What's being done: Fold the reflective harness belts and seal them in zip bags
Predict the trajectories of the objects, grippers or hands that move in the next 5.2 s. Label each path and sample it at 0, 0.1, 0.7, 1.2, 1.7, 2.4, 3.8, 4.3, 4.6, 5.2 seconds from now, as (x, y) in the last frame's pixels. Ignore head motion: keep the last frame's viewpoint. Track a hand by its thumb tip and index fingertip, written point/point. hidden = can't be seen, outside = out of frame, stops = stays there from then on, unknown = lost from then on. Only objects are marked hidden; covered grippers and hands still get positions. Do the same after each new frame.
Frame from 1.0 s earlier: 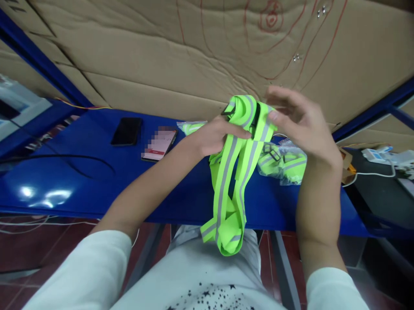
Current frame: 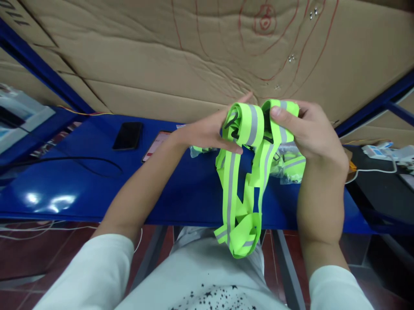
neon reflective harness belt: (247, 159) (249, 160) (246, 149) (243, 158) (241, 165) (248, 157) (246, 160) (252, 166) (256, 166) (247, 160)
left hand: (248, 155)/(260, 114) (253, 144)/(267, 88) (257, 109)/(252, 87) (257, 116)/(256, 102) (256, 127)/(250, 115) (257, 135)/(257, 129) (268, 134)/(269, 117) (271, 144)/(273, 143) (259, 103)/(273, 126) (269, 135)/(278, 136)
right hand: (269, 110)/(265, 119) (266, 110)/(262, 119) (260, 106)/(255, 101) (254, 111)/(256, 100) (271, 121)/(254, 93) (257, 120)/(256, 103) (255, 119)/(257, 101) (263, 124)/(259, 110) (269, 128)/(260, 124) (255, 131)/(251, 114)

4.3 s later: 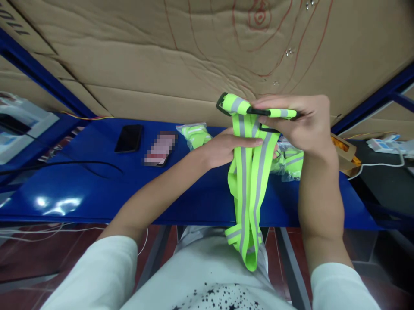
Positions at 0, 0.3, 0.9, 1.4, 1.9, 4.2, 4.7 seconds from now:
neon reflective harness belt: (250, 164) (253, 164) (245, 158) (248, 147) (244, 143) (240, 133) (243, 154)
left hand: (268, 141)/(271, 140) (253, 100)/(270, 123) (265, 133)/(275, 133) (231, 82)/(279, 119) (239, 135)/(249, 127) (243, 131)/(247, 138) unknown
right hand: (260, 121)/(255, 107) (265, 125)/(256, 121) (251, 128)/(248, 112) (271, 115)/(253, 103) (269, 115)/(256, 90) (241, 128)/(235, 116) (244, 156)/(244, 146)

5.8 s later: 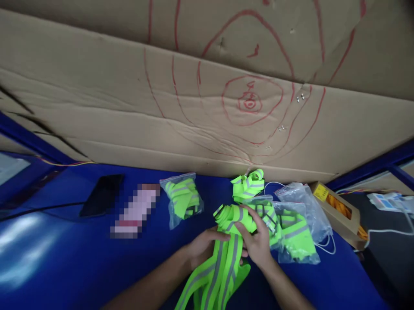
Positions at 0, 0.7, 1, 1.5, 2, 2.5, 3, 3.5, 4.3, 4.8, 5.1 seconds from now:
neon reflective harness belt: (228, 245) outside (200, 300) (217, 254) (218, 239) (224, 230) (213, 228) (212, 226) (206, 218) (219, 231) (216, 225)
clear zip bag: (305, 209) (305, 209) (305, 209) (305, 209) (305, 209) (305, 209) (305, 209) (305, 209) (305, 209) (305, 195) (286, 206)
left hand: (232, 239)/(244, 234) outside outside/(226, 300) (231, 269)/(238, 242) (227, 245)/(227, 225) (222, 256)/(234, 254) (202, 219)/(227, 224) (212, 241)/(218, 209) (211, 233)/(216, 212) (221, 240)/(222, 230) (219, 232)/(215, 219)
right hand: (239, 219)/(240, 206) (235, 293)/(220, 279) (231, 286)/(216, 283) (240, 239)/(237, 213) (221, 236)/(221, 217) (231, 211)/(234, 201) (223, 226)/(209, 213) (217, 229)/(215, 200) (212, 250)/(202, 227) (304, 196)/(315, 191) unknown

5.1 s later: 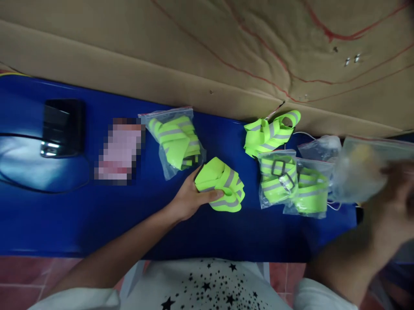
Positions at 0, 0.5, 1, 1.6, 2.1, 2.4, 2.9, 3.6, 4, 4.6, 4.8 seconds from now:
neon reflective harness belt: (221, 183) (200, 170) (222, 219) (226, 214) (225, 213) (225, 208) (226, 192) (222, 193) (225, 190) (220, 183) (216, 178)
clear zip bag: (308, 166) (251, 191) (267, 177) (261, 176) (255, 174) (250, 164) (242, 149) (236, 150) (214, 166) (214, 174) (221, 186)
left hand: (225, 194)/(220, 175) (204, 178)/(200, 158) (219, 229)/(229, 198) (230, 228)/(238, 204) (232, 225)/(237, 204) (234, 217)/(232, 192) (230, 204)/(226, 181) (221, 201)/(231, 174) (224, 211)/(232, 181) (229, 213)/(234, 187) (235, 218)/(239, 195)

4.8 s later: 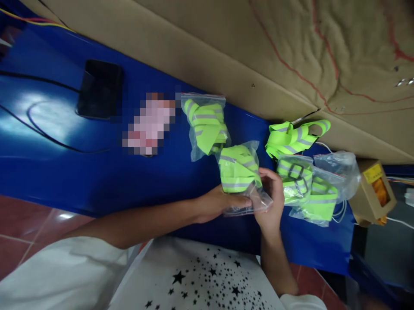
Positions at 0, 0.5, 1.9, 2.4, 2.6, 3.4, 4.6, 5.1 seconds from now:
neon reflective harness belt: (239, 169) (251, 206) (227, 202) (228, 204) (229, 206) (230, 215) (227, 221) (237, 215)
clear zip bag: (242, 177) (258, 200) (231, 191) (231, 194) (232, 196) (233, 205) (228, 217) (240, 210)
left hand: (255, 207)/(257, 189) (229, 226)/(256, 214) (233, 165)/(239, 171) (232, 166)/(240, 173) (232, 168)/(242, 174) (240, 180)/(248, 183) (242, 190)/(238, 193) (247, 183)/(251, 184)
right hand: (251, 186)/(260, 170) (263, 211)/(267, 208) (259, 180)/(259, 182) (258, 182)/(258, 185) (256, 182)/(257, 185) (249, 189)/(250, 188) (242, 193)/(239, 195) (264, 192)/(265, 202)

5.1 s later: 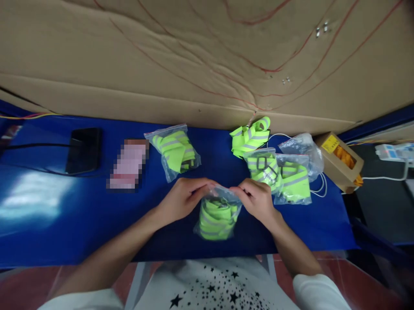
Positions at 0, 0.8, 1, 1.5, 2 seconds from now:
neon reflective harness belt: (217, 219) (210, 164) (196, 150) hidden hidden
clear zip bag: (218, 213) (208, 158) (197, 144) hidden hidden
neon reflective harness belt: (250, 138) (245, 140) (249, 131) (204, 135) (202, 157)
left hand: (213, 186)/(221, 187) (224, 146)/(228, 137) (244, 168)/(234, 120) (195, 110)/(213, 118) (176, 125)/(194, 127)
right hand: (233, 189)/(240, 198) (247, 142)/(245, 134) (259, 128)/(260, 120) unknown

